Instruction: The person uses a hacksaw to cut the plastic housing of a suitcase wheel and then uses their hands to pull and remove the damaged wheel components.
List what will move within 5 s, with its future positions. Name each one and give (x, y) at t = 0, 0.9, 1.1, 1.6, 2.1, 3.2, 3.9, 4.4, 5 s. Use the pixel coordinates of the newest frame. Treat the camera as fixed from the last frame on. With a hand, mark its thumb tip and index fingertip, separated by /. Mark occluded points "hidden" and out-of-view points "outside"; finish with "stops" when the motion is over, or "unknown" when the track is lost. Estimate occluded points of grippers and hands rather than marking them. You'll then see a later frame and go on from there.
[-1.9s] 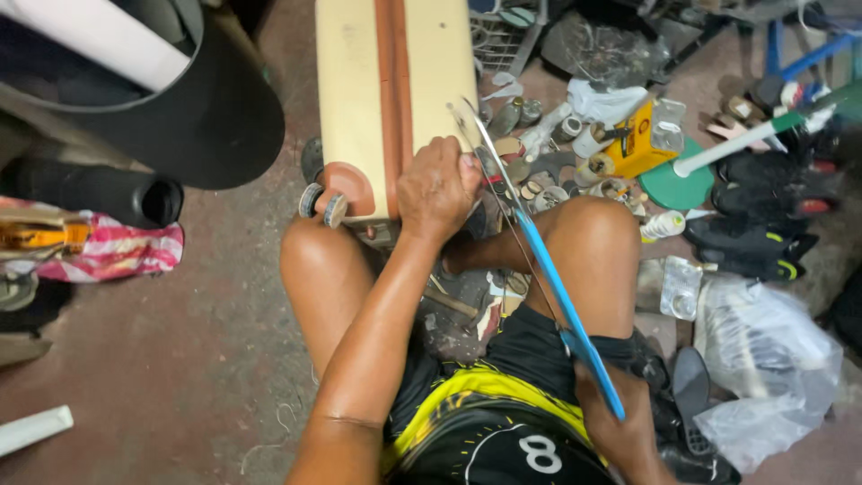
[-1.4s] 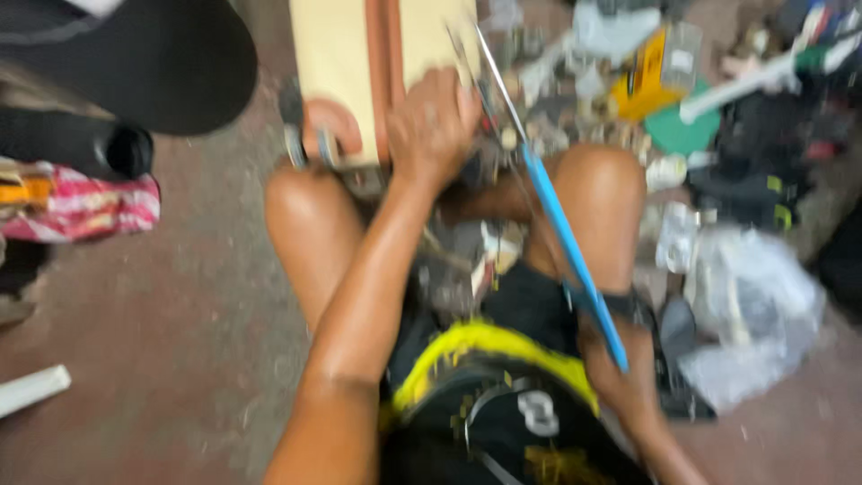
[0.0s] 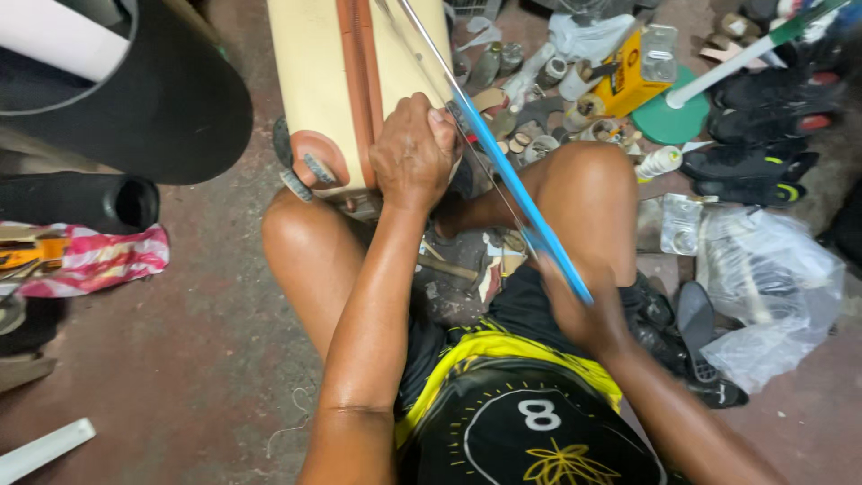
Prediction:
blue hacksaw: (492, 155) (458, 83) (530, 208) (544, 214) (535, 216) (461, 90) (474, 190) (575, 107) hidden
cream suitcase with brown trim: (361, 92) (360, 81) (358, 92) (376, 88) (371, 100) (360, 103) (335, 101) (353, 94) (368, 65)
grey twin caster wheel: (444, 128) (451, 123) (449, 120) (463, 126) (457, 122) (442, 106) (398, 81) (418, 89) (411, 83)
left hand: (441, 108)/(432, 116) (447, 98)/(433, 106) (443, 115)/(433, 121) (457, 114)/(446, 121) (450, 114)/(439, 124) (423, 99)/(418, 105) (365, 56)/(371, 63) (398, 90)/(395, 105) (386, 58)/(394, 57)
right hand: (545, 270)/(549, 285) (515, 197)/(512, 214) (581, 313)/(576, 322) (587, 318)/(581, 331) (579, 305)/(577, 321) (495, 194)/(497, 213) (523, 295)/(528, 307) (579, 204)/(582, 218) (581, 311)/(588, 299)

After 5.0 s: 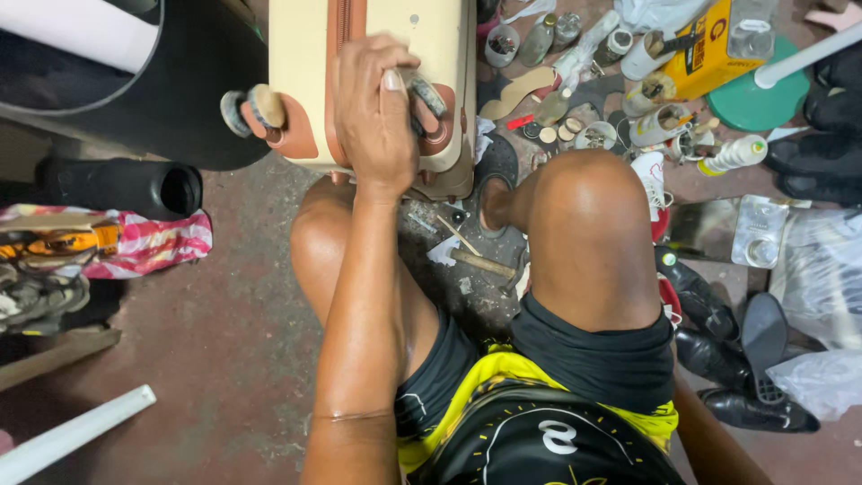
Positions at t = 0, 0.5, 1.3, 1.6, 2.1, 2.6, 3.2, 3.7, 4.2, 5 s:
cream suitcase with brown trim: (370, 84) (381, 82) (376, 64) (388, 61) (386, 66) (397, 74) (392, 63) (384, 67) (371, 67) (374, 69)
grey twin caster wheel: (420, 100) (426, 122) (422, 122) (431, 131) (430, 135) (436, 135) (437, 121) (430, 133) stops
left hand: (388, 76)/(401, 70) (380, 61)/(399, 74) (396, 102)/(416, 56) (397, 75)/(433, 72) (380, 67)/(410, 99) (413, 92)/(435, 84) (396, 56)/(417, 84) (388, 68)/(405, 90) (367, 103)/(413, 85) (389, 76)/(421, 80)
right hand: (629, 319)/(640, 305) (619, 314)/(626, 313) (436, 138)/(443, 135) (442, 166)/(449, 115) (434, 176)/(448, 110) (430, 182)/(449, 134) (434, 166)/(448, 100) (430, 169)/(446, 99) (428, 184)/(437, 110) (426, 176)/(440, 104)

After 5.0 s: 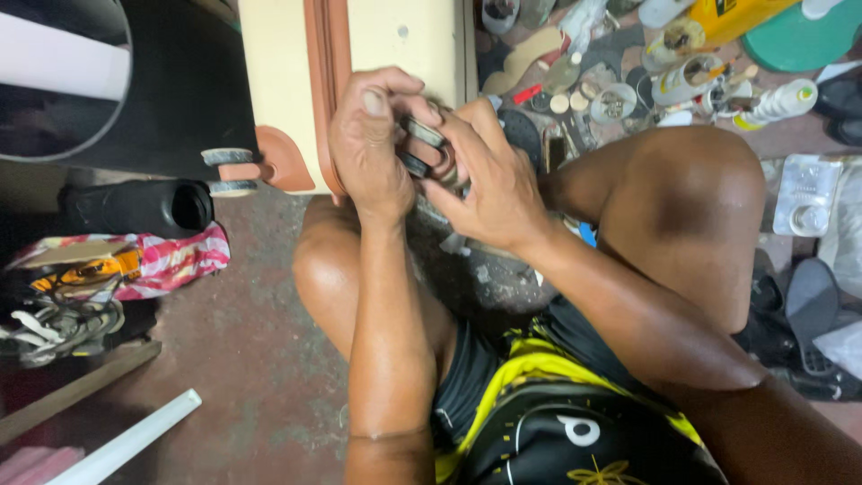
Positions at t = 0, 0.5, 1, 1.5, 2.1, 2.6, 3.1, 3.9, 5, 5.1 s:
cream suitcase with brown trim: (357, 92) (362, 105) (371, 99) (373, 92) (355, 82) (357, 95) (357, 94) (363, 100) (352, 107) (351, 114)
grey twin caster wheel: (422, 147) (426, 163) (418, 156) (426, 152) (435, 162) (432, 152) (436, 156) (440, 168) (432, 154) (431, 146)
left hand: (373, 101)/(410, 94) (358, 106)/(406, 101) (386, 168)/(409, 99) (404, 154)/(429, 83) (383, 119)/(403, 103) (388, 115)/(429, 103) (388, 97)/(422, 107) (403, 141)/(412, 145) (392, 126)/(404, 140) (394, 124)/(406, 140)
right hand: (427, 192)/(433, 118) (441, 189)/(443, 124) (440, 158)/(442, 145) (434, 155)/(450, 144) (471, 148)/(471, 135) (455, 153)/(439, 141) (443, 160)/(443, 132) (448, 138)/(461, 127) (434, 127)/(457, 146) (431, 128)/(451, 150)

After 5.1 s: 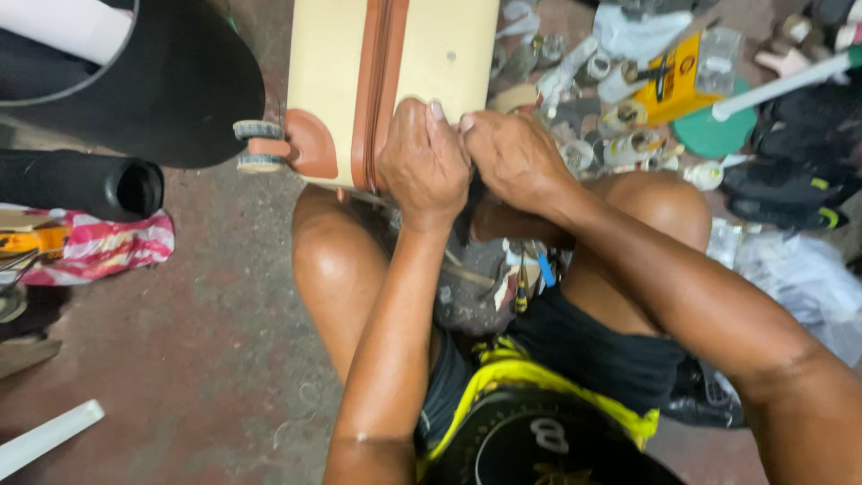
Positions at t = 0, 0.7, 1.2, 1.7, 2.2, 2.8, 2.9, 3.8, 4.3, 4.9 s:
cream suitcase with brown trim: (391, 94) (444, 41) (452, 27) (453, 27) (447, 29) (445, 34) (448, 36) (471, 39) (455, 48) (455, 52)
grey twin caster wheel: (461, 139) (476, 139) (481, 142) (485, 136) (480, 140) (459, 138) (459, 139) (470, 147) (466, 138) (463, 138)
left hand: (437, 109)/(439, 129) (464, 106)/(467, 109) (453, 75)/(462, 104) (439, 86)/(456, 100) (442, 68)/(455, 87) (447, 127)/(446, 96) (450, 126)/(451, 97) (465, 117)/(456, 106) (427, 84)/(437, 108) (472, 126)/(452, 106)
right hand: (465, 123)/(472, 150) (463, 188)/(485, 123) (475, 178)/(499, 124) (474, 177)/(499, 109) (478, 168)/(493, 103) (459, 181)/(471, 117) (460, 182)/(473, 117) (465, 179)/(477, 119) (467, 179)/(479, 131) (454, 180)/(476, 122)

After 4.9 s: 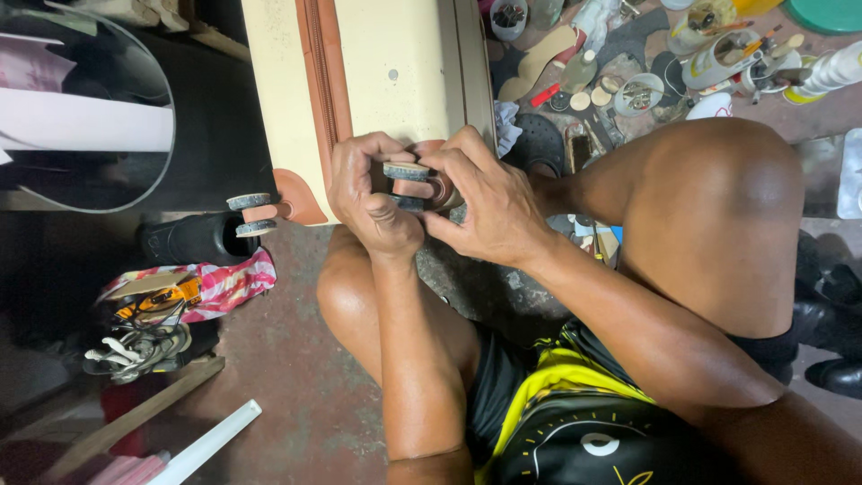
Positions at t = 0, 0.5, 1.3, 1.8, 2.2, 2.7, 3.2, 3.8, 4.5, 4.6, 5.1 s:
blue hacksaw: (616, 233) (616, 233) (616, 233) (616, 233) (616, 233) (616, 233) (616, 233) (614, 243) (758, 197) (692, 241) (369, 282)
cream suitcase with brown trim: (370, 105) (377, 117) (394, 111) (386, 107) (390, 118) (388, 120) (413, 81) (395, 81) (301, 152) (296, 152) (296, 157)
grey twin caster wheel: (408, 186) (420, 197) (421, 203) (415, 201) (414, 201) (416, 191) (377, 202) (386, 197) (369, 196) stops
left hand: (370, 213)/(394, 151) (401, 207)/(411, 153) (369, 175)/(401, 164) (344, 166)/(383, 178) (359, 219)/(387, 141) (365, 180)/(354, 152) (355, 181)/(345, 181) (368, 184)/(350, 180) (313, 185)/(315, 171) (313, 188)/(312, 171) (324, 183)/(319, 175)
right hand: (425, 217)/(426, 156) (433, 226)/(437, 163) (430, 234)/(435, 171) (425, 234)/(430, 164) (427, 229)/(436, 174) (482, 239)/(504, 127) (660, 298)/(663, 275) (630, 323)/(644, 309) (798, 320)/(778, 346) (785, 352)/(758, 369) (541, 329)/(554, 345)

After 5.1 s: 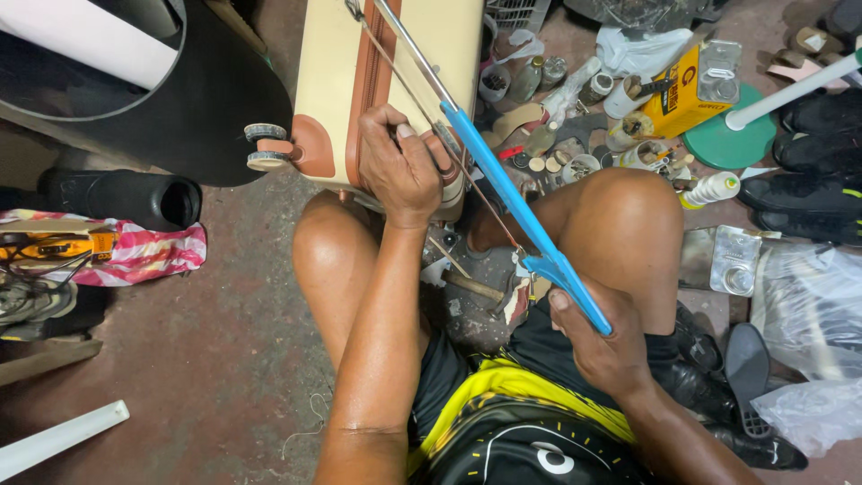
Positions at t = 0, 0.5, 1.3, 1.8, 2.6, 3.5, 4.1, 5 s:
blue hacksaw: (488, 172) (481, 164) (432, 123) (471, 187) (470, 182) (493, 201) (430, 77) (434, 73)
cream suitcase with brown trim: (388, 97) (388, 97) (378, 107) (382, 107) (365, 107) (375, 116) (389, 98) (376, 97)
grey twin caster wheel: (435, 148) (439, 144) (428, 120) (427, 122) (415, 116) (437, 114) (442, 121) (437, 108)
left hand: (402, 127)/(399, 119) (433, 129)/(420, 129) (423, 119)/(413, 127) (418, 109)/(413, 118) (405, 100)/(399, 108) (421, 108)/(414, 108) (438, 96)/(429, 109) (430, 95)/(422, 103)
right hand: (559, 296)/(561, 318) (545, 285)/(538, 282) (480, 227)/(485, 241) (522, 286)/(509, 278) (516, 294)/(511, 298) (532, 305)/(524, 302) (498, 203)/(509, 224) (490, 192)/(510, 217)

